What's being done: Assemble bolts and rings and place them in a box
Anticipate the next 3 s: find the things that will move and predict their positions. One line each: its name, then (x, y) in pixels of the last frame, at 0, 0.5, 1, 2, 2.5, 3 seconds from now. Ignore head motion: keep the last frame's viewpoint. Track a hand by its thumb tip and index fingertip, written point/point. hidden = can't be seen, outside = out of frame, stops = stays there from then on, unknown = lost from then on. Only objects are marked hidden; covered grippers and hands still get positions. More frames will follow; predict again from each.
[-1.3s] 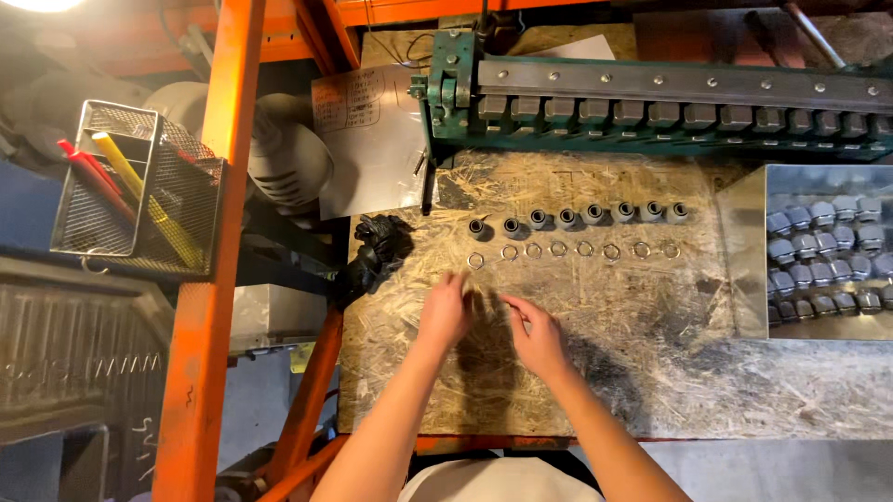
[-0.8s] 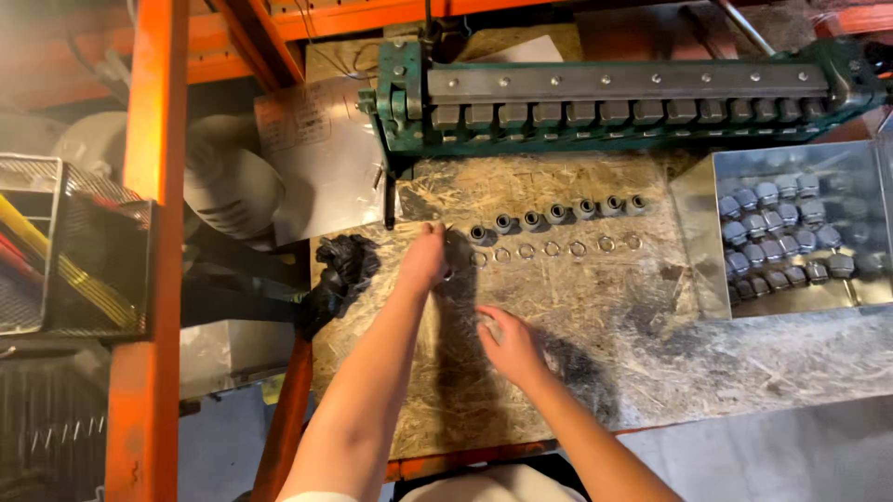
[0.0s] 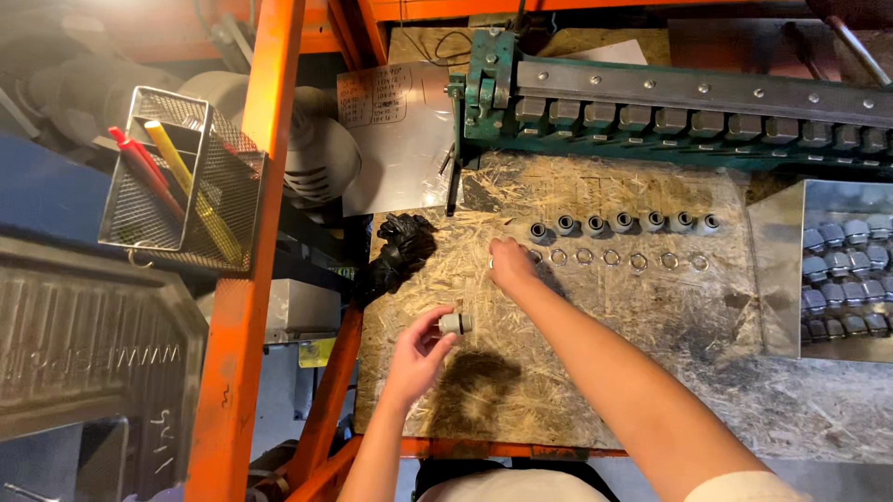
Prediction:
grey hex bolt fitting: (453, 323) (452, 319) (472, 302) (555, 311) (550, 301) (559, 300)
thin metal ring: (496, 268) (496, 269) (519, 300) (567, 308) (566, 300) (578, 299)
left hand: (456, 337)/(450, 308) (453, 335)/(447, 307) (472, 316)/(468, 285) (553, 327)/(548, 281) (552, 318)/(543, 273) (558, 318)/(551, 272)
right hand: (491, 271)/(492, 254) (490, 277)/(496, 264) (520, 302)/(523, 280) (571, 297)/(562, 282) (567, 296)/(559, 296) (582, 290)/(568, 284)

